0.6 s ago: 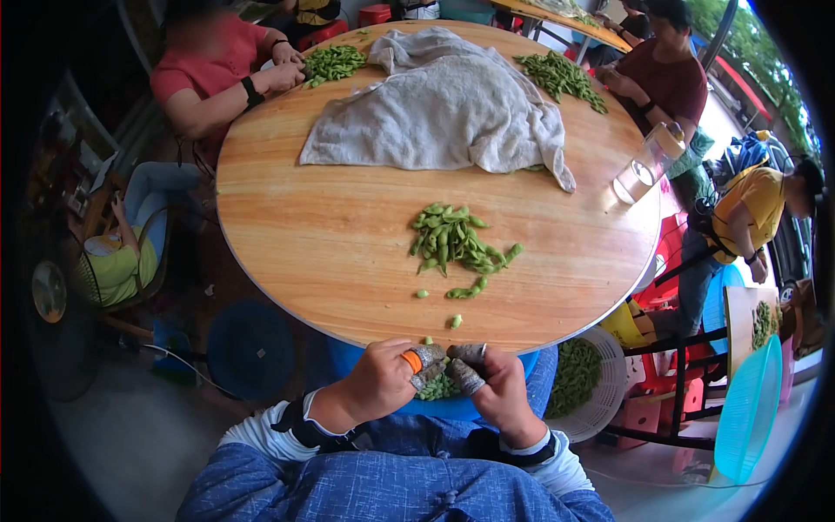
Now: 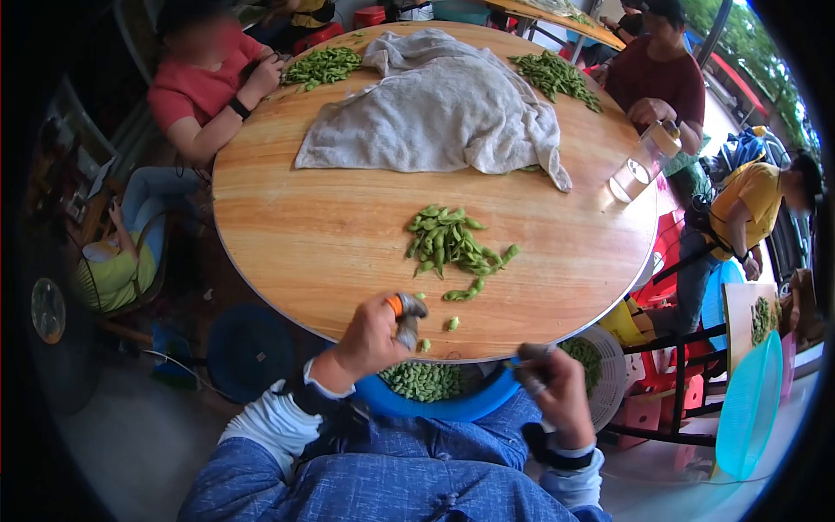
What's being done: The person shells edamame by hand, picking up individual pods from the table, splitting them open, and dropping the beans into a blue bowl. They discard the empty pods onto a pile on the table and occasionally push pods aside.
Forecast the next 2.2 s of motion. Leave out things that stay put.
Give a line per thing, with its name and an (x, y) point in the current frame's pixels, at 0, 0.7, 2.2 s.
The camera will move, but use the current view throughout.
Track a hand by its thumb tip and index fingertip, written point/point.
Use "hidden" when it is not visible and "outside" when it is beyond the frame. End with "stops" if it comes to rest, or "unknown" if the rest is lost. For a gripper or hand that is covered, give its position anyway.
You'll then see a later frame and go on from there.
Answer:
green edamame pod: (459, 294) (459, 294) (460, 317)
left hand: (412, 325)/(419, 313) (444, 320)/(443, 306) (448, 320)/(442, 327)
right hand: (522, 374)/(523, 352) (456, 359)/(447, 345) (501, 322)/(490, 310)

